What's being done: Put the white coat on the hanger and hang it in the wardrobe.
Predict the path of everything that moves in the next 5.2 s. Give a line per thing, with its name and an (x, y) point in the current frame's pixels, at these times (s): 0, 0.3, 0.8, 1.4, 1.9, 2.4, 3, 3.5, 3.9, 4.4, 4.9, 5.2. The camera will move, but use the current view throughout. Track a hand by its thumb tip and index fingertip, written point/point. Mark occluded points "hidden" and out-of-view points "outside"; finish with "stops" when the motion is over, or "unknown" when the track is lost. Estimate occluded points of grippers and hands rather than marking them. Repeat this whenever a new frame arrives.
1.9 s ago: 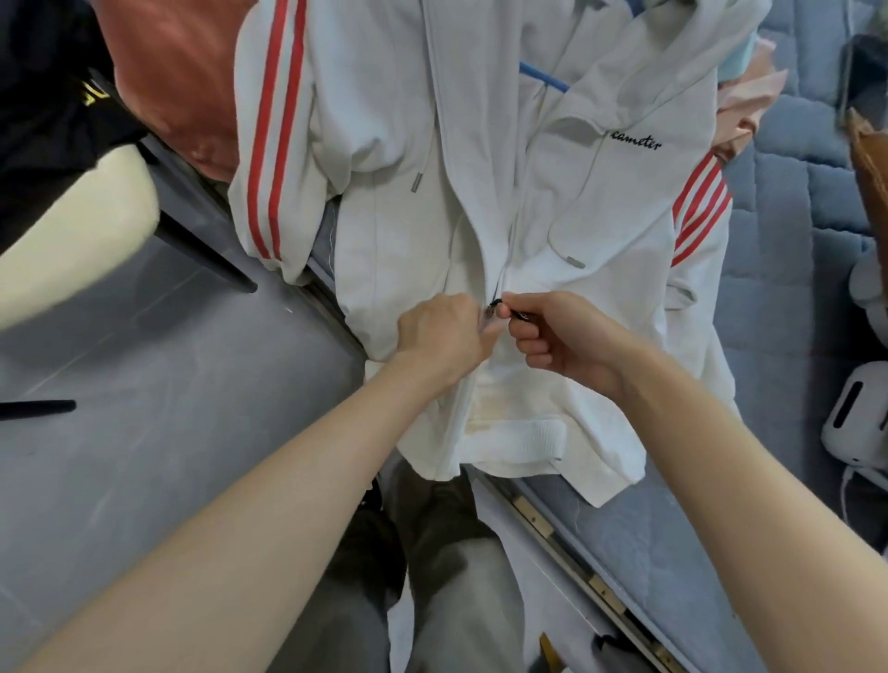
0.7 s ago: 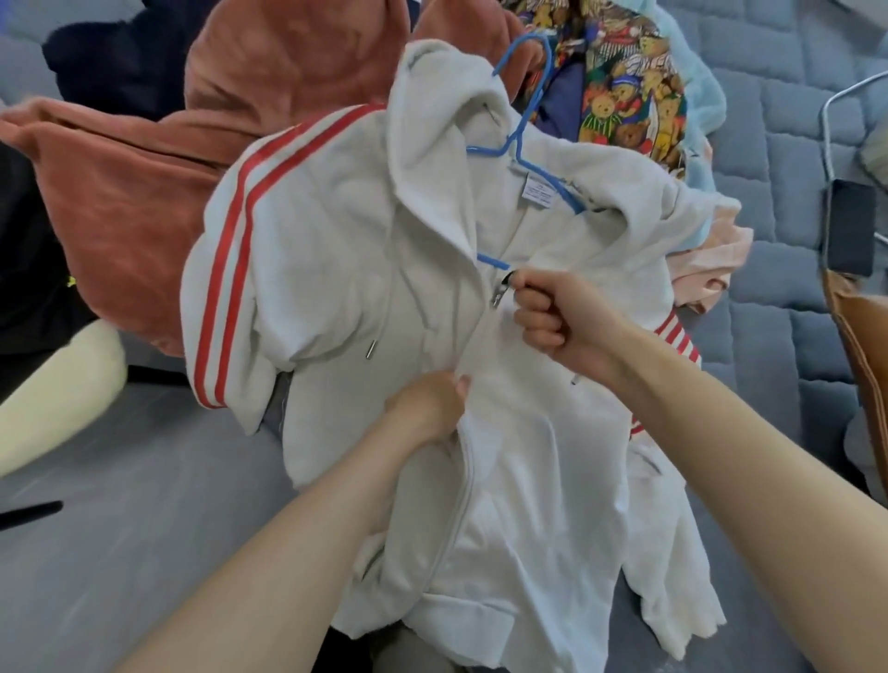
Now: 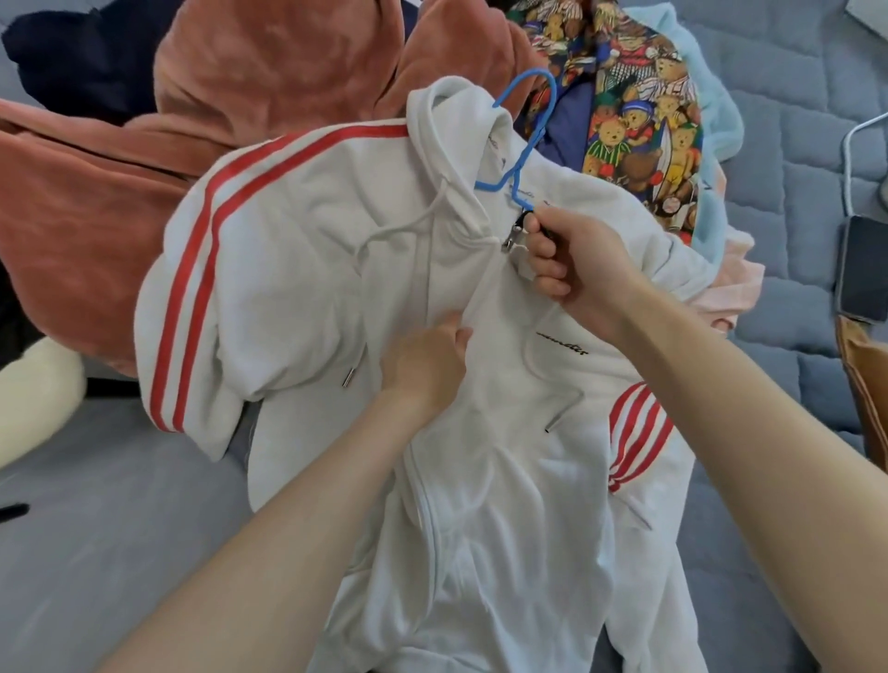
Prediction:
white hooded jacket with red stripes: (465, 389) (463, 380) (433, 427) hidden hidden hidden hidden hidden hidden hidden hidden hidden
blue hanger: (515, 180) (515, 180) (482, 211) hidden hidden hidden hidden hidden hidden hidden hidden hidden
left hand: (463, 319)/(454, 320) (455, 316)/(441, 321) (376, 256)/(382, 244) unknown
right hand: (529, 223)/(535, 231) (538, 189)/(539, 197) (480, 236)/(471, 256) unknown

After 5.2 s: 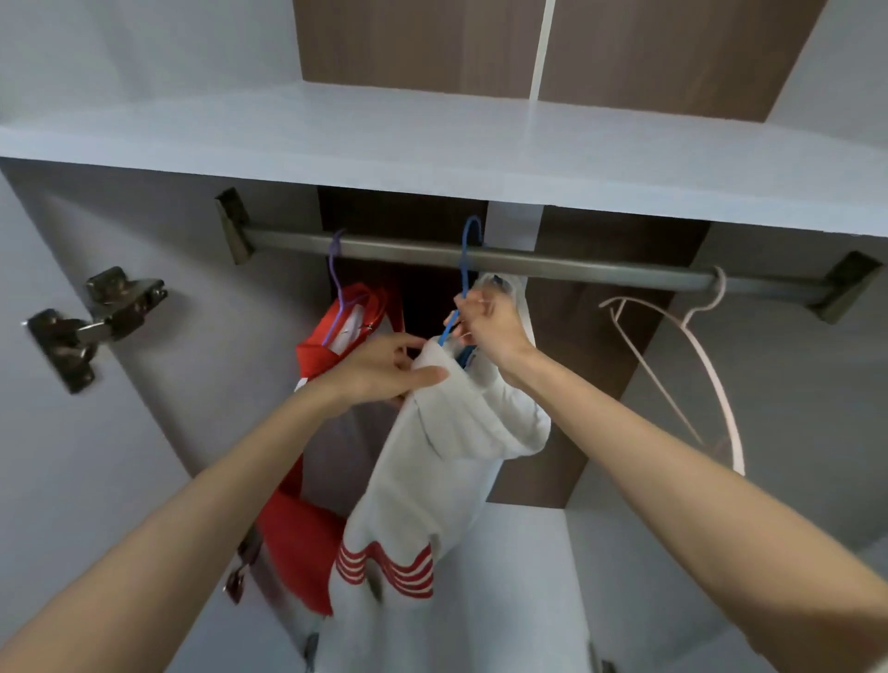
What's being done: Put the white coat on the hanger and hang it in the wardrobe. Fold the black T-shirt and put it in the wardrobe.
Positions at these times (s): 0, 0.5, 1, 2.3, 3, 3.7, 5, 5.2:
white hooded jacket with red stripes: (430, 472) (422, 450) hidden hidden hidden hidden hidden hidden
blue hanger: (457, 314) (450, 313) (450, 352) hidden hidden hidden hidden hidden
left hand: (444, 369)/(436, 345) (440, 375)/(428, 352) (464, 558)/(466, 510) unknown
right hand: (463, 299)/(461, 301) (465, 335)/(463, 339) (553, 526)/(548, 517) unknown

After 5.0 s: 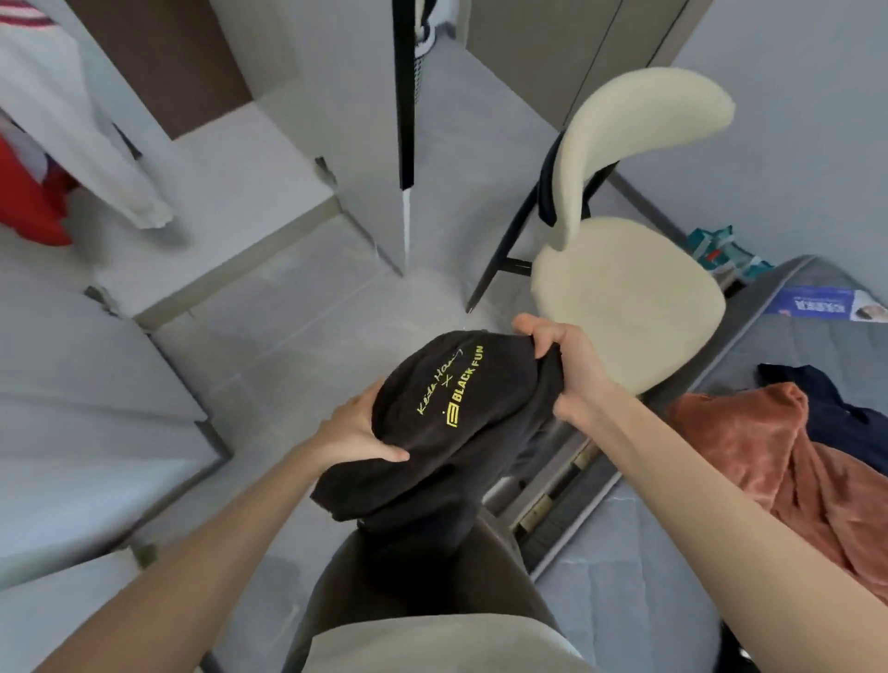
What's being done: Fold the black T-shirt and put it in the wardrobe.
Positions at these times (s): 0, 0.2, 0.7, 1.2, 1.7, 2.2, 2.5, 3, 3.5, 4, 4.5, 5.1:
black garment with yellow print: (444, 430) (408, 419) (318, 391) (262, 411) (332, 336) (312, 351) (323, 370) (299, 402) (284, 381) (315, 367) (298, 366) (293, 371)
left hand: (411, 460)/(388, 382) (361, 435)/(332, 401) (282, 400)/(311, 355) (246, 371)/(215, 358) (195, 384)/(196, 386) (117, 389)/(106, 342) (91, 371)/(94, 324) (182, 318)/(227, 305) (48, 363)/(134, 332) (53, 302)/(79, 277) outside/(22, 371) (84, 405)/(63, 352)
right hand: (532, 364)/(544, 346) (468, 364)/(478, 342) (374, 378)/(316, 297) (302, 263)/(297, 257) (412, 189)/(411, 181) (452, 280)/(458, 246) (428, 340)/(487, 291) (349, 358)/(365, 301) (369, 274)/(364, 257) (377, 283)/(399, 283) (455, 278)/(441, 271) (436, 209)/(443, 198)

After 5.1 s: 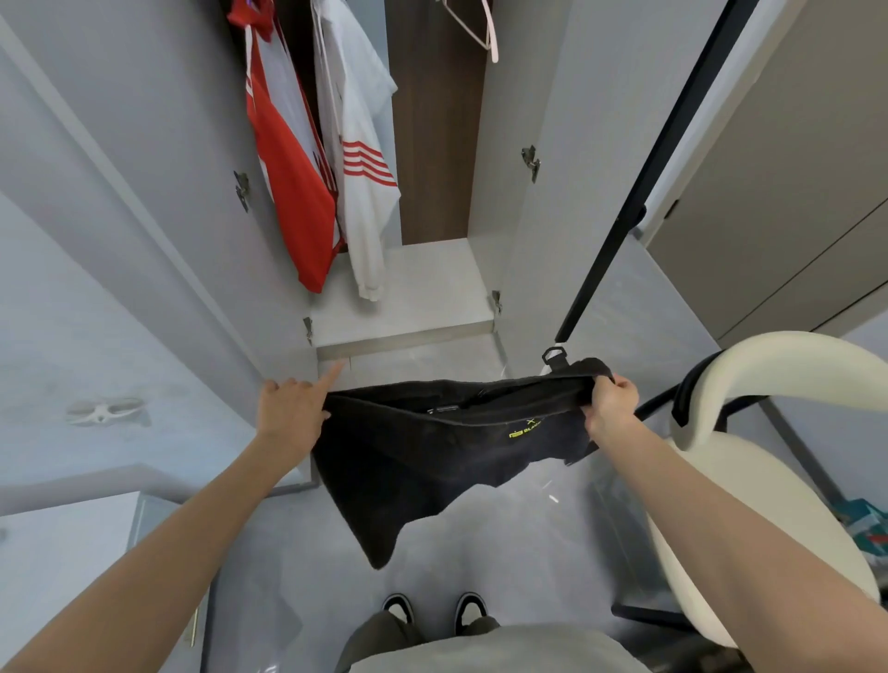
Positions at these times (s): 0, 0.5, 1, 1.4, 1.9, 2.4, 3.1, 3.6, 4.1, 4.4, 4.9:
black garment with yellow print: (444, 444) (483, 416) (484, 396) (469, 437) (455, 393) (438, 400) (526, 472) (703, 546) outside outside (841, 549)
left hand: (331, 404)/(337, 369) (378, 371)/(407, 388) (437, 335)/(459, 322) (465, 339)/(479, 310) (427, 344)/(426, 331) (390, 343)/(370, 333) (504, 449)/(486, 423) (727, 463)/(724, 438) outside outside (756, 544)/(769, 540)
right hand: (593, 379)/(601, 374) (564, 322)/(560, 319) (500, 312)/(504, 332) (470, 329)/(491, 332) (481, 412)/(479, 376) (493, 354)/(507, 332) (619, 473)/(611, 461) (881, 548)/(873, 519) outside outside (882, 660)/(870, 634)

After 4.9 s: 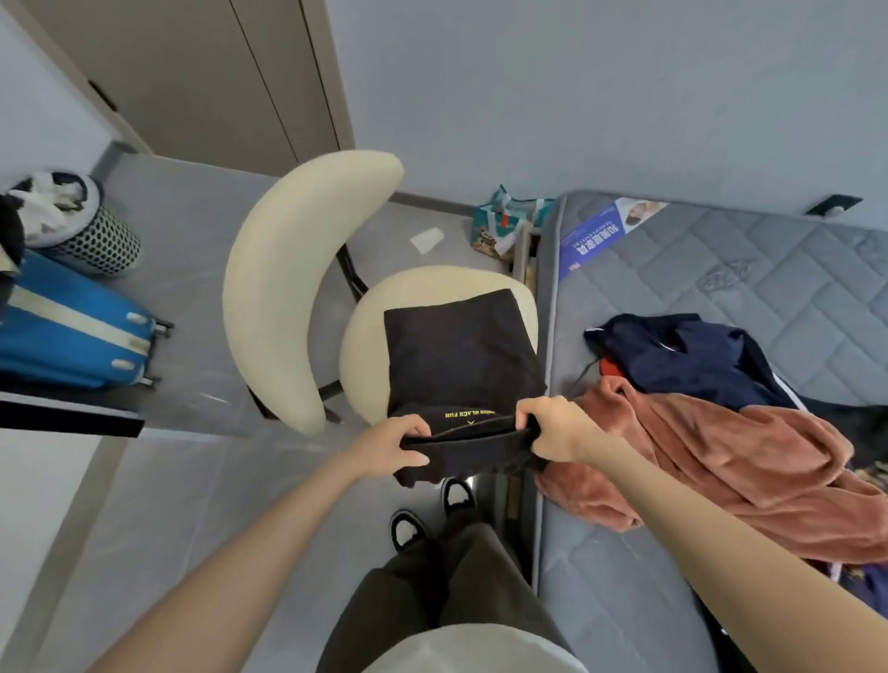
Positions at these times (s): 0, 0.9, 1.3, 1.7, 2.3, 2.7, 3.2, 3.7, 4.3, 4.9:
black garment with yellow print: (462, 382) (453, 371) (455, 380) (455, 392) (453, 415) (448, 390) (450, 365) (448, 362) (444, 359) (408, 421)
left hand: (424, 458)/(427, 441) (422, 339)/(396, 335) (419, 376)/(405, 381) (408, 401)/(408, 414) (400, 488)/(410, 459) (394, 400)/(389, 398) (408, 345)/(390, 360) (398, 340)/(369, 362) (410, 347)/(381, 360) (337, 431)/(298, 409)
right hand: (542, 438)/(524, 432) (499, 334)/(509, 326) (477, 373)/(491, 383) (506, 419)/(504, 423) (494, 502)/(494, 441) (501, 395)/(505, 391) (480, 329)/(489, 339) (477, 312)/(492, 313) (456, 332)/(479, 318) (449, 374)/(482, 333)

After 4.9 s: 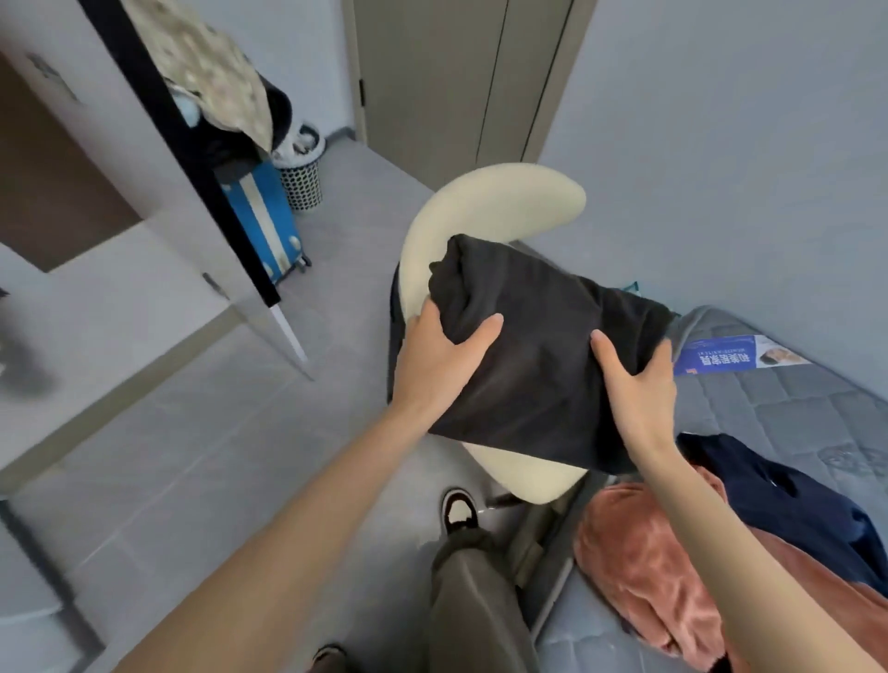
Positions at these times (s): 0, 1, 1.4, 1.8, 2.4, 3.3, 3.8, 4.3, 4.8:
black garment with yellow print: (541, 354) hidden hidden hidden hidden outside hidden hidden hidden

